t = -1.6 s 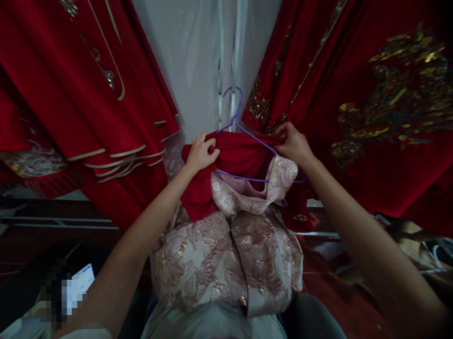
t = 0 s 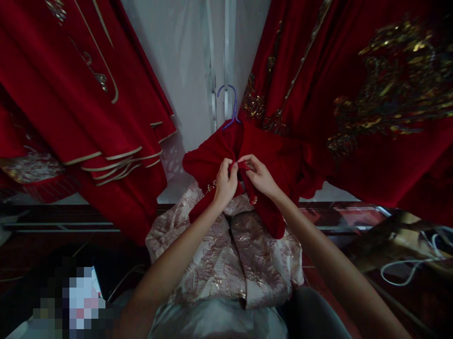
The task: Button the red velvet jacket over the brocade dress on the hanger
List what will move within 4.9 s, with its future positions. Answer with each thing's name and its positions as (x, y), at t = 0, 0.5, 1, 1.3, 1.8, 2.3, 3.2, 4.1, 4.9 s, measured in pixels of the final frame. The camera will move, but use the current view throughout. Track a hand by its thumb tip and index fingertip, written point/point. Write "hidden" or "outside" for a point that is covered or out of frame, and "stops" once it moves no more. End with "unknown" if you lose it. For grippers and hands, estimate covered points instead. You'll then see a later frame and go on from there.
red velvet jacket: (248, 165) (247, 171) (246, 173) stops
left hand: (236, 165)/(238, 168) (230, 166)/(230, 165) (235, 173)/(233, 168) (235, 172)/(233, 167) (235, 174)/(235, 168) (230, 172)/(234, 169) (225, 192)/(227, 195) (211, 188)/(204, 184) (215, 189)/(211, 184)
right hand: (247, 173)/(240, 163) (242, 169)/(237, 164) (239, 171)/(235, 165) (240, 169)/(234, 162) (239, 171)/(236, 164) (239, 178)/(246, 164) (229, 206)/(229, 196) (225, 197)/(229, 188) (219, 184)/(221, 177)

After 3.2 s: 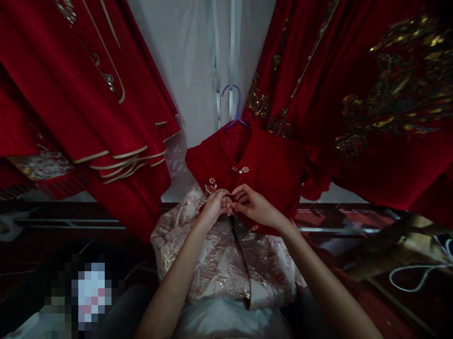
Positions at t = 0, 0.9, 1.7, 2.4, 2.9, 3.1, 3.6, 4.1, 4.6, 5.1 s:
left hand: (229, 191)/(231, 195) (215, 187)/(207, 183) (219, 188)/(215, 183) (215, 189)/(214, 185) (207, 207)/(211, 201) (211, 218)/(211, 210) (226, 213)/(224, 208) (226, 212)/(223, 208) (226, 208)/(224, 206) (226, 213)/(220, 209)
right hand: (233, 205)/(233, 196) (229, 196)/(233, 187) (223, 184)/(225, 176) (220, 183)/(221, 177) (241, 205)/(241, 203) (240, 214)/(242, 207) (235, 210)/(236, 205) (227, 205)/(226, 202) (228, 203)/(225, 202) (232, 202)/(232, 198)

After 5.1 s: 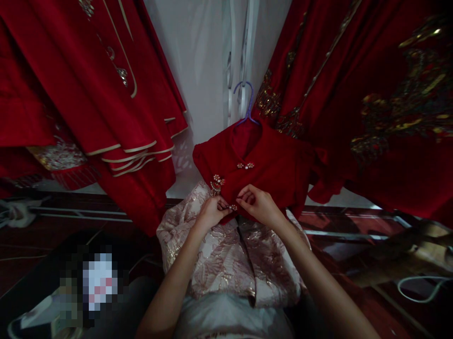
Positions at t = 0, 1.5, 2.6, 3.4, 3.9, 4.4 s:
red velvet jacket: (253, 175) (255, 175) (264, 176) (269, 176) (269, 175) (268, 172)
left hand: (232, 211)/(227, 207) (221, 183)/(223, 183) (252, 169)/(251, 165) (251, 170)/(252, 166) (253, 168)/(250, 164) (233, 147)/(228, 155)
right hand: (240, 201)/(240, 197) (247, 218)/(246, 213) (262, 224)/(260, 218) (264, 211)/(259, 208) (264, 211)/(259, 208) (241, 156)/(259, 149)

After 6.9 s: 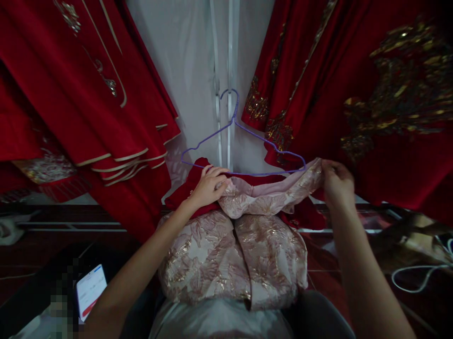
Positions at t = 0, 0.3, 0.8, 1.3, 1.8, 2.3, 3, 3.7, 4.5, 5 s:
red velvet jacket: (195, 188) (195, 188) (195, 188) (195, 188) (195, 188) (195, 188) (195, 188) (196, 197) (199, 170) (215, 160)
left hand: (228, 183)/(228, 186) (229, 183)/(229, 187) (237, 180)/(240, 184) (175, 161)/(179, 163) (181, 154)/(185, 156) (178, 157)/(181, 158) (177, 156)/(180, 157) (193, 175)/(196, 175) (206, 128)/(205, 138) (220, 149)/(216, 152)
right hand: (323, 163)/(324, 163) (317, 157)/(318, 157) (284, 140)/(283, 139) (281, 140)/(284, 138) (279, 141)/(284, 139) (281, 141)/(286, 139) (280, 142)/(284, 140) (279, 142)/(284, 140) (280, 146)/(284, 146) (265, 139)/(275, 147)

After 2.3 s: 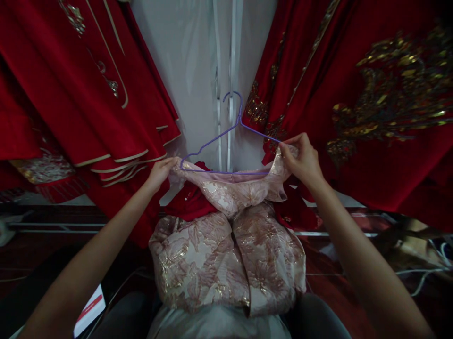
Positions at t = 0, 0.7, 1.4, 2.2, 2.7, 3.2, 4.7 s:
red velvet jacket: (197, 201) (197, 201) (197, 200) (209, 174) (218, 164) (228, 165) (241, 157)
left hand: (178, 159)/(181, 160) (178, 158)/(181, 159) (193, 178)/(196, 177) (207, 131)/(206, 141) (221, 152)/(216, 155) (219, 155)/(214, 156) (220, 155)/(216, 155)
right hand: (281, 146)/(285, 143) (280, 147)/(284, 144) (279, 147)/(284, 144) (280, 150)/(284, 150) (265, 143)/(274, 151) (255, 148)/(262, 148) (284, 158)/(286, 143)

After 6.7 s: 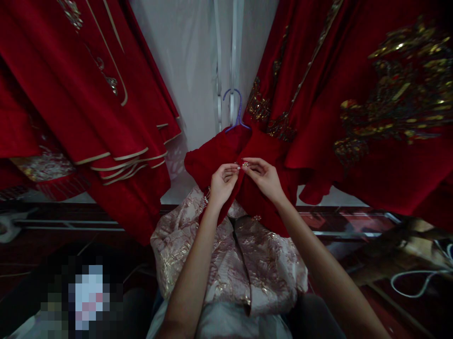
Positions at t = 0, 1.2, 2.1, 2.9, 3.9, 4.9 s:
right hand: (244, 169)/(243, 160) (244, 168)/(240, 161) (245, 169)/(239, 163) (244, 168)/(240, 162) (243, 171)/(244, 165) (256, 189)/(256, 187)

